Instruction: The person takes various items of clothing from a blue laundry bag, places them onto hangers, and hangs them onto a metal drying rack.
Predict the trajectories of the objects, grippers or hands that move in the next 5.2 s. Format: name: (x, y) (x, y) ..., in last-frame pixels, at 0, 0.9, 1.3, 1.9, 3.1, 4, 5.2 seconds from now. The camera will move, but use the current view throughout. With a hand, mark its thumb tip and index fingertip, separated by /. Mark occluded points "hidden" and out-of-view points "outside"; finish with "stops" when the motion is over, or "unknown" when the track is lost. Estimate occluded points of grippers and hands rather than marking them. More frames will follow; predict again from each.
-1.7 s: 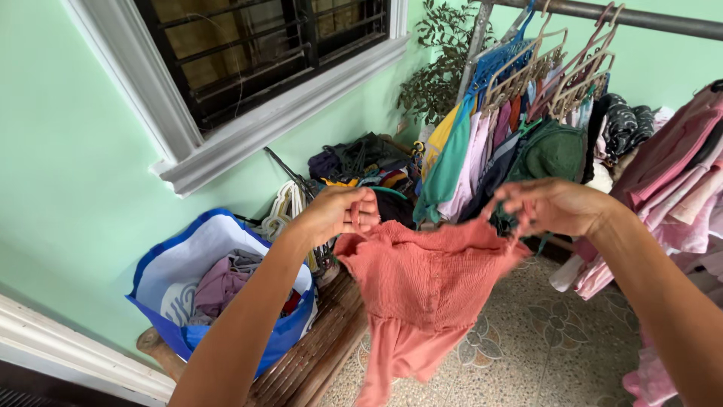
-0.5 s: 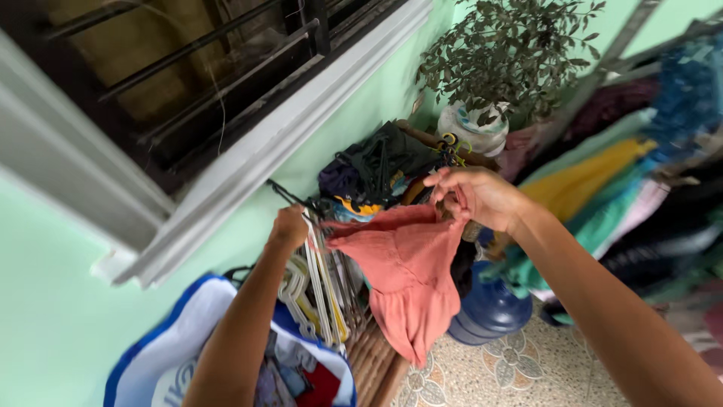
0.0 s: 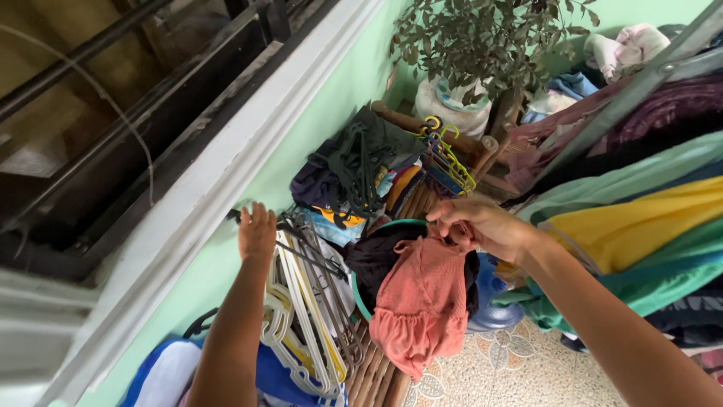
coral smocked strap dress: (423, 300) (444, 332) outside outside outside outside outside
black plastic hanger: (296, 235) (319, 202) (280, 321) outside hidden hidden outside
left hand: (270, 226)/(270, 209) (267, 288)/(245, 263) (323, 387)/(318, 359) outside (498, 406)/(480, 384) unknown
right hand: (443, 219)/(434, 221) (483, 246)/(462, 217) (643, 364)/(579, 295) outside outside unknown

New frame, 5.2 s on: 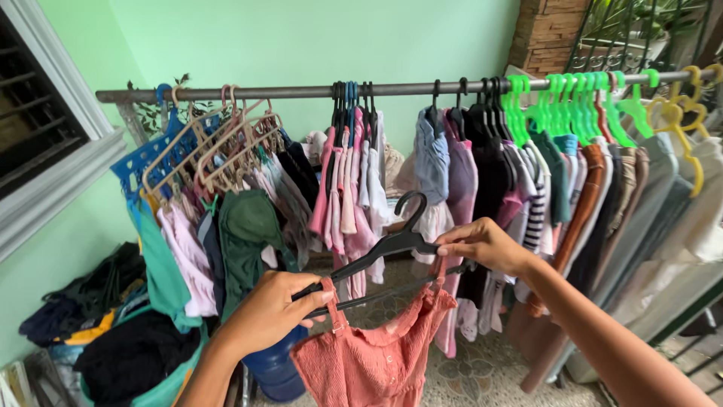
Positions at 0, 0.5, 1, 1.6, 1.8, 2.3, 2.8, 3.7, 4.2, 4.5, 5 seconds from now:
coral smocked strap dress: (373, 364) (329, 307) (315, 349) (361, 329) (375, 322) (387, 318) (407, 314) (435, 229) (433, 233) (433, 233) hidden
black plastic hanger: (393, 245) (322, 211) (329, 227) (376, 210) (397, 215) (419, 211) (441, 206) (451, 106) (455, 106) hidden hidden
small blue and white dress on a hanger: (430, 170) (430, 170) (430, 170) (435, 165) (421, 158) (400, 153) (400, 153) (400, 153) (400, 153) hidden hidden
long pink garment on a hanger: (460, 198) (460, 198) (460, 198) (454, 229) (435, 206) (394, 235) (394, 235) (394, 235) (394, 235) (394, 235) hidden
black garment on a hanger: (488, 181) (488, 181) (488, 181) (488, 181) (488, 181) (468, 196) (439, 177) (418, 159) (418, 159) (418, 159) hidden
bunch of small pink and white tops on hangers: (364, 187) (364, 187) (375, 178) (378, 163) (378, 163) (378, 163) (378, 163) (378, 163) (378, 163) hidden hidden
left hand: (327, 294)/(331, 295) (252, 282)/(260, 277) (275, 306)/(267, 305) (320, 287)/(312, 279) (331, 293)/(331, 291) (358, 283)/(354, 287) (379, 269)/(373, 273) (437, 138)/(435, 137) (460, 156)/(441, 153) (347, 196)/(342, 193) outside
right hand: (444, 250)/(434, 243) (369, 181)/(333, 140) (379, 184)/(357, 138) (415, 131)/(439, 94) (413, 127)/(433, 107) (438, 122)/(448, 111) (417, 136)/(427, 105) (483, 88)/(483, 72) (484, 79)/(491, 64) (352, 168)/(345, 164) (108, 405)/outside

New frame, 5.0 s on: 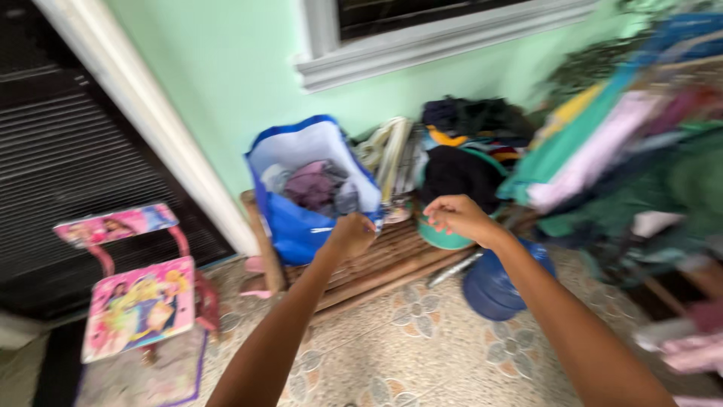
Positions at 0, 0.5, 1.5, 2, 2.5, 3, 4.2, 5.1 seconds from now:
lilac cartoon-print child's shirt: hidden hidden (304, 155) (304, 155) (304, 155) (307, 155) (297, 96) (294, 86)
mauve garment: (310, 185) (310, 185) (306, 166) (309, 176) (283, 198) (285, 190) stops
left hand: (372, 233)/(373, 230) (314, 207)/(315, 209) (319, 188)/(319, 182) (313, 197)/(318, 201) (313, 228)/(316, 229) (318, 239)/(316, 238) (336, 167)/(332, 172) (344, 121)/(344, 117)
right hand: (433, 215)/(427, 216) (357, 198)/(352, 200) (354, 223)/(349, 223) (335, 199)/(344, 190) (342, 220)/(340, 219) (348, 230)/(346, 230) (354, 155)/(353, 160) (343, 172)/(349, 171)

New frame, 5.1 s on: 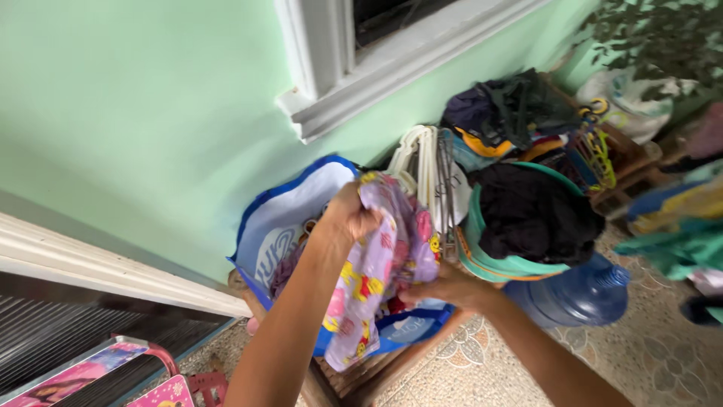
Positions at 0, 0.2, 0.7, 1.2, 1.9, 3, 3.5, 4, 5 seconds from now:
lilac cartoon-print child's shirt: (378, 260) (388, 248) (509, 257) outside outside (583, 398) (567, 337) outside (593, 280)
left hand: (375, 177)/(377, 176) (366, 174)/(371, 169) (435, 142)/(446, 134) (595, 303)/(569, 247) (581, 264)/(577, 260) (568, 243)/(558, 230) (392, 169)/(392, 171) (527, 283)/(528, 280) (674, 145)/(671, 148)
right hand: (409, 275)/(404, 256) (446, 239)/(433, 234) (443, 259)/(463, 240) (580, 224)/(554, 229) (636, 277)/(608, 262) (591, 247)/(575, 239) (645, 253)/(641, 248) (688, 276)/(598, 271) (625, 261)/(635, 244)

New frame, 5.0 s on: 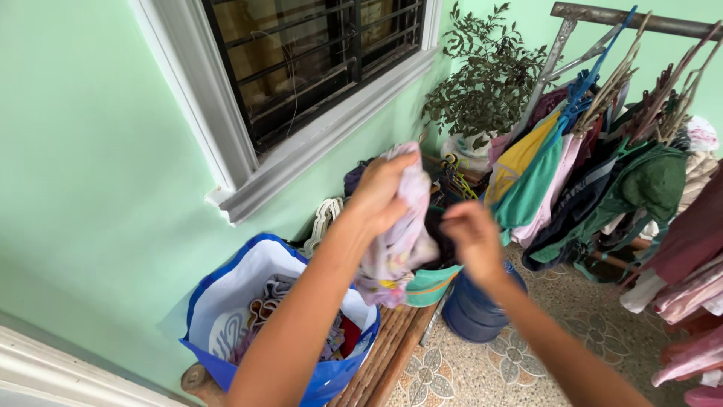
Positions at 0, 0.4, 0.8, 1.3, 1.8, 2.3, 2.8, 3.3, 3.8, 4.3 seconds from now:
lilac cartoon-print child's shirt: (398, 232) (363, 229) (379, 236) (438, 226) (388, 239) (397, 224) (425, 278) (496, 265) (479, 278) (440, 276)
left hand: (412, 156)/(413, 158) (362, 102)/(360, 106) (276, 192)/(276, 191) (319, 253)/(326, 245) (282, 179)/(288, 184) (270, 204)/(265, 204) (395, 254)/(379, 224) (462, 263)/(461, 256) (465, 216)/(472, 206) (399, 229)/(402, 215)
right hand: (453, 230)/(454, 219) (381, 291)/(377, 287) (463, 255)/(474, 239) (550, 165)/(558, 166) (464, 237)/(451, 228) (537, 182)/(525, 183) (476, 186)/(471, 183) (608, 188)/(605, 184) (493, 249)/(507, 218) (498, 228)/(488, 218)

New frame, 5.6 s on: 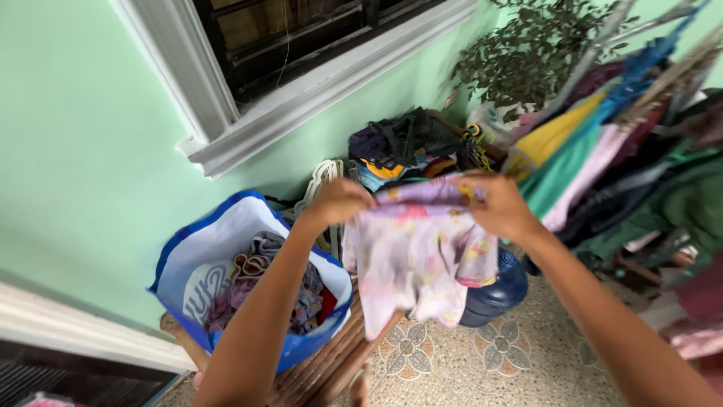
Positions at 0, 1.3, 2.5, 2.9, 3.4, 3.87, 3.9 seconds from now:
lilac cartoon-print child's shirt: (416, 249) (401, 199) (401, 181) (406, 181) (420, 176) (410, 170) (410, 169)
left hand: (365, 203)/(371, 203) (392, 178)/(382, 176) (387, 161)/(383, 156) (393, 154)/(389, 149) (413, 156)/(408, 152) (387, 140)/(384, 137) (386, 136)/(384, 133)
right hand: (477, 204)/(452, 183) (441, 185)/(431, 174) (440, 174)/(432, 164) (441, 177)/(432, 167) (449, 164)/(438, 155) stops

